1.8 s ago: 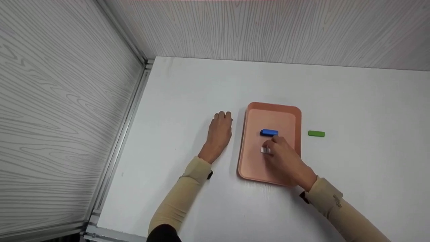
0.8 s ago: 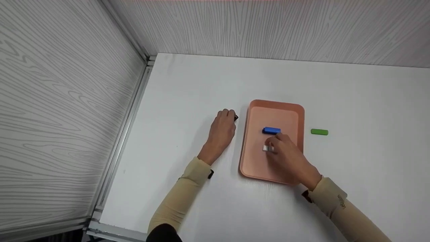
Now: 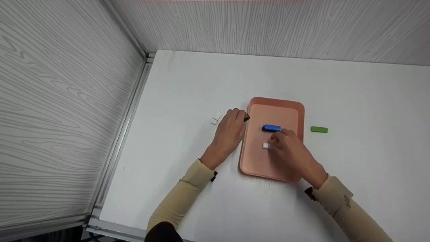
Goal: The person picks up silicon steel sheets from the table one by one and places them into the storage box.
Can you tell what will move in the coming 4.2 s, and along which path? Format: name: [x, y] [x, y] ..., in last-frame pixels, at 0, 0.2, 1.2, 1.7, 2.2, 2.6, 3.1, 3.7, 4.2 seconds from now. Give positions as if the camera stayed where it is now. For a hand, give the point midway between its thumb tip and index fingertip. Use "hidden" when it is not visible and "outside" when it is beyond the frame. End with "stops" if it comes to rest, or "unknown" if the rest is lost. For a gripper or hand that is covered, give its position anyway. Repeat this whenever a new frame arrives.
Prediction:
black USB-style stick: [246, 118] [251, 120] [272, 135] [275, 140] [277, 144] stops
left hand: [241, 115] [245, 117] [267, 132] [270, 136] [274, 138] stops
right hand: [268, 141] [269, 140] [278, 136] [282, 134] [285, 131] [287, 129] [291, 127] [299, 124] [306, 124]

